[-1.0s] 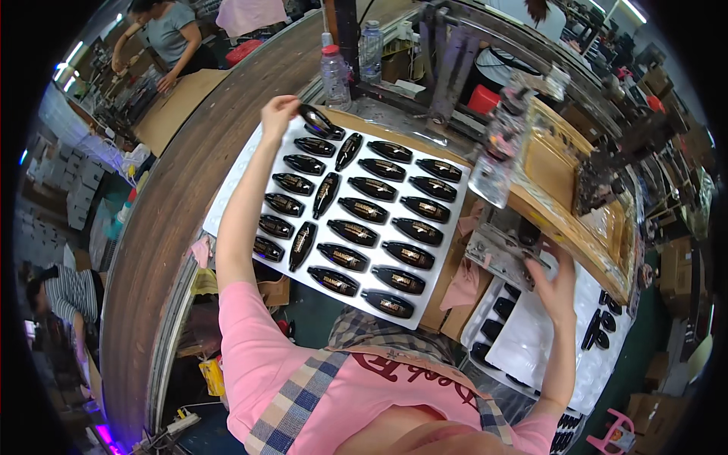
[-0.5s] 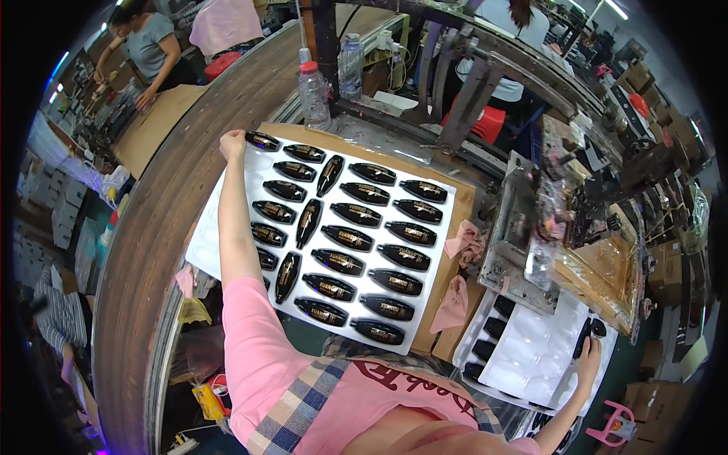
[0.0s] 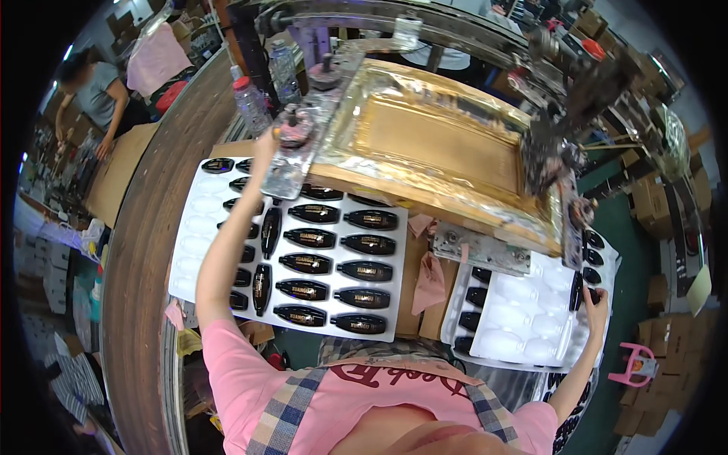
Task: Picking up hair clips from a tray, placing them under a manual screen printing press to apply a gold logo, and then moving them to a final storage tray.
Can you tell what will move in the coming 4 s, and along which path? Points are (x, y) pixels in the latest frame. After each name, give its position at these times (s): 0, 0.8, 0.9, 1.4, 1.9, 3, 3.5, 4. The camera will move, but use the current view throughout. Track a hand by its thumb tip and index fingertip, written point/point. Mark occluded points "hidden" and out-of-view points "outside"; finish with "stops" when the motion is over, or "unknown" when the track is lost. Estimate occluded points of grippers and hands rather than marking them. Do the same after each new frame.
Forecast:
black hair clip: hidden hidden (377, 179) (207, 177) (214, 182) stops
black hair clip: (593, 295) hidden hidden hidden hidden (333, 179) (202, 200) (207, 202)
black hair clip: (591, 275) (591, 275) (591, 275) (591, 275) (591, 275) (591, 275) (592, 266) (593, 258)
left hand: (291, 137)/(293, 126) (399, 130)/(407, 128) (372, 140)/(381, 130) (185, 172)/(185, 163) (192, 176)/(191, 169) (309, 142)/(318, 130) (184, 187)/(187, 189) (189, 186)/(187, 192)
right hand: (590, 290)/(597, 293) (477, 231)/(488, 201) (470, 232)/(483, 201) (570, 262)/(581, 250) (577, 295)/(587, 278) (482, 238)/(492, 211) (591, 262)/(595, 258) (595, 270)/(601, 266)

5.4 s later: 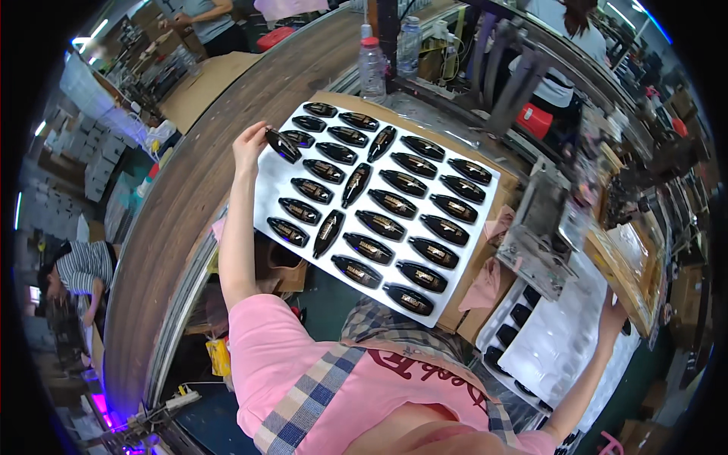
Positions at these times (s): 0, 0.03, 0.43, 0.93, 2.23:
left hand: (269, 125)/(272, 119) (264, 130)/(266, 124) (264, 134)/(264, 132) (266, 144)/(268, 140) (387, 109)/(379, 93)
right hand: (606, 289)/(619, 281) (609, 292)/(621, 285) (610, 314)/(621, 309) (618, 310)/(630, 305) (620, 331)/(618, 323)

